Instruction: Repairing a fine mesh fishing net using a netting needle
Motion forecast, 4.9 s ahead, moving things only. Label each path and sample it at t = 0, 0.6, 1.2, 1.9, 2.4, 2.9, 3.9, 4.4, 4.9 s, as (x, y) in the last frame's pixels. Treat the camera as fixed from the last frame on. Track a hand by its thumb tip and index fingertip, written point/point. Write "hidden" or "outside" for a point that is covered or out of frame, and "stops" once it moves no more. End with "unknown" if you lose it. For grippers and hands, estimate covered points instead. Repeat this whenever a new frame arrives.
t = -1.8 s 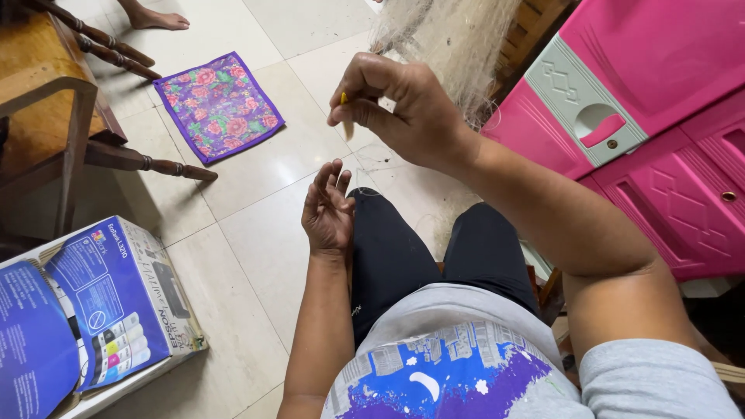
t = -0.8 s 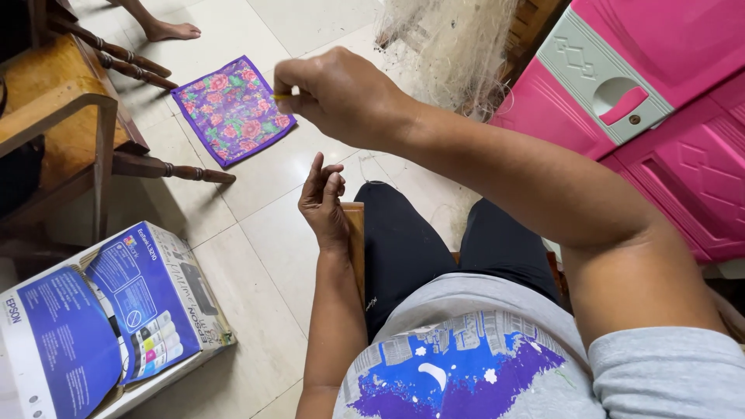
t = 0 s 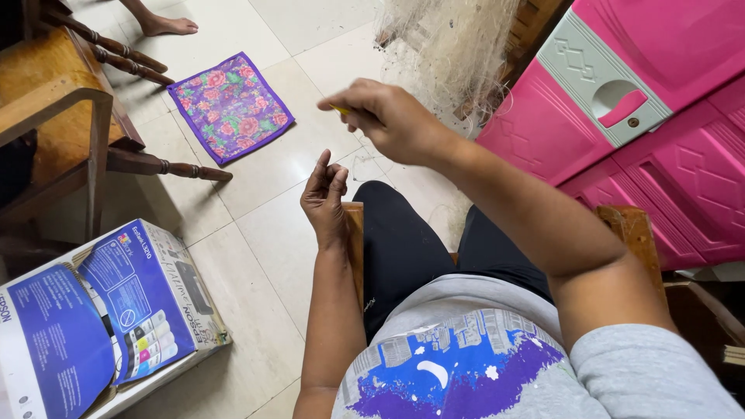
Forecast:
yellow netting needle: (342, 111) (366, 164) (372, 133) (332, 82) (330, 79) (319, 78) (391, 164) (386, 158) (381, 164)
left hand: (345, 172)/(327, 152) (351, 173)/(334, 154) (359, 171)/(340, 153) (339, 176)/(321, 154) (331, 175)/(311, 156) (340, 170)/(322, 153) (354, 169)/(338, 149) (357, 170)/(347, 151) (363, 173)/(353, 153)
right hand: (349, 113)/(319, 105) (363, 166)/(359, 162) (368, 135)/(364, 139) (333, 78)/(322, 84) (335, 78)/(322, 86) (322, 78)/(308, 84) (365, 165)/(364, 163) (363, 166)/(366, 164) (359, 173)/(357, 170)

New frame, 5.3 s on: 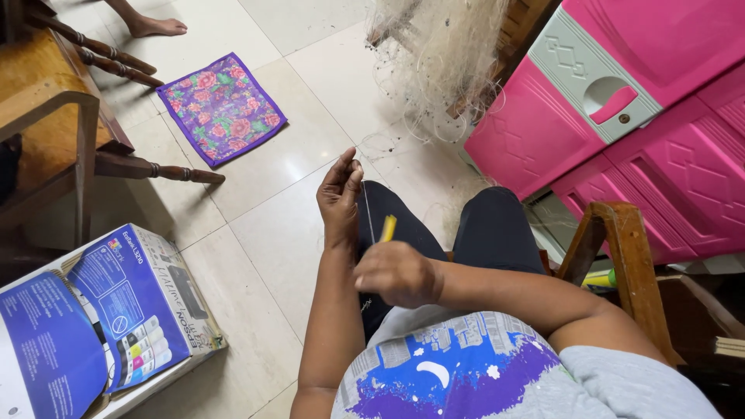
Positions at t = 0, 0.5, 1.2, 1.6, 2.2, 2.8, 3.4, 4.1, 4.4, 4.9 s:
yellow netting needle: (385, 235) (395, 220) (410, 213) (414, 207) (396, 168) (395, 169) (406, 213) (387, 219) (384, 173) (374, 172)
left hand: (362, 171)/(351, 149) (367, 175)/(356, 153) (361, 179)/(352, 155) (356, 175)/(351, 157) (361, 178)/(359, 160) (365, 178)/(362, 161) (350, 174)/(334, 151) stops
right hand: (378, 295)/(355, 288) (377, 221)/(371, 218) (396, 213)/(391, 211) (403, 208)/(394, 204) (367, 166)/(369, 167) (373, 161)/(374, 171) (394, 209)/(385, 199) (398, 228)/(362, 209) (388, 181)/(381, 174) (378, 169)/(376, 168)

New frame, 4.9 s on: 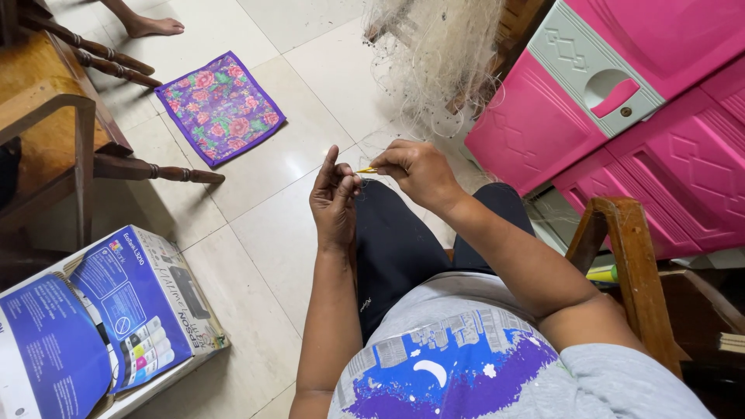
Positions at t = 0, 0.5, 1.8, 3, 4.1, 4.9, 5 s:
yellow netting needle: (370, 170) (366, 176) (416, 145) (382, 177) (379, 256) (361, 191) (362, 192)
left hand: (351, 175)/(332, 149) (356, 181)/(345, 152) (373, 179)/(346, 147) (361, 175)/(355, 156) (381, 178)/(363, 156) (385, 179)/(388, 158) (385, 181)/(389, 160)
right hand: (375, 167)/(372, 166) (369, 173)/(370, 164) (407, 149)/(419, 145) (371, 174)/(379, 169) (375, 298)/(360, 298) (423, 339)/(390, 381) (521, 410)/(488, 395)

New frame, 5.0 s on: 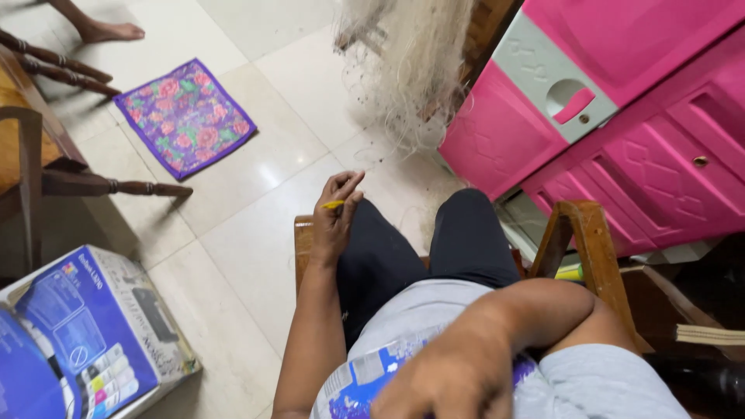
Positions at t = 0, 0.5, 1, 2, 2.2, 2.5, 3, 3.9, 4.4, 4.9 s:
yellow netting needle: (334, 205) (332, 202) (330, 202) (325, 206) (325, 217) (311, 283) (324, 304) (375, 201) (407, 169) (459, 186)
left hand: (357, 193)/(360, 172) (357, 191)/(361, 170) (356, 190)/(360, 168) (351, 193)/(355, 172) (353, 198)/(356, 181) (338, 213)/(333, 167) (311, 202)/(294, 182) (346, 222)/(348, 208) (339, 220)/(338, 213) (410, 220)/(407, 213)
right hand: outside/(462, 413) (479, 407)/(450, 396) (432, 383)/(410, 377) (355, 222)/(357, 224) (324, 218)/(325, 207) (313, 288)/(304, 278) (311, 333)/(291, 324) (393, 214)/(373, 204) (416, 178)/(407, 165) (469, 198)/(464, 186)

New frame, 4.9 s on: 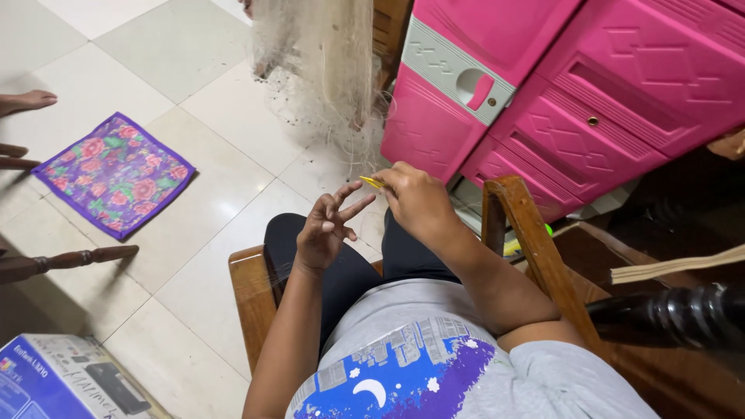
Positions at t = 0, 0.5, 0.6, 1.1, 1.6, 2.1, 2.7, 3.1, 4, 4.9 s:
yellow netting needle: (371, 183) (386, 184) (383, 186) (372, 186) (326, 160) (340, 234) (369, 208) stops
left hand: (331, 227)/(328, 222) (344, 225)/(341, 221) (343, 226)/(341, 222) (334, 225)/(334, 219) (338, 226)/(335, 214) (358, 216)/(337, 209) (338, 201)/(334, 215) (350, 204)/(334, 218) (346, 193)/(337, 212) (353, 194)/(338, 212)
right hand: (384, 192)/(376, 181) (396, 191)/(390, 182) (394, 191)/(387, 183) (377, 190)/(372, 177) (322, 165)/(328, 161) (290, 283)/(290, 282) (368, 209)/(363, 199) (370, 207)/(365, 197) (371, 202)/(367, 198) (375, 207)/(374, 200)

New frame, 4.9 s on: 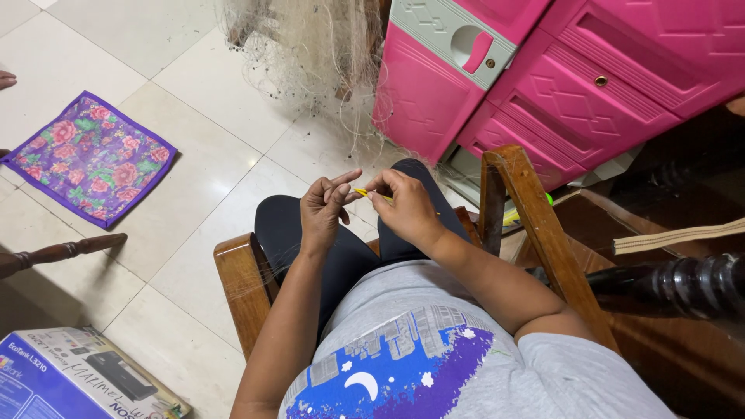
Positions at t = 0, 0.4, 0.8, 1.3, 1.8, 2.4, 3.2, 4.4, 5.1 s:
yellow netting needle: (362, 192) (356, 191) (351, 192) (332, 187) (307, 209) (276, 234) (288, 192) (356, 121) (326, 137)
left hand: (347, 181)/(331, 201) (339, 178)/(330, 197) (330, 174)/(328, 189) (346, 185)/(335, 197) (324, 185)/(316, 194) (317, 182)/(315, 190) (281, 187)/(282, 197) (325, 182)/(326, 182) (346, 190)/(339, 186)
right hand: (371, 194)/(369, 187) (364, 194)/(361, 188) (354, 195)/(352, 190) (331, 188)/(330, 184) (259, 258)/(268, 262) (242, 286)/(252, 283) (253, 210)/(257, 221) (360, 127)/(356, 122) (323, 145)/(319, 136)

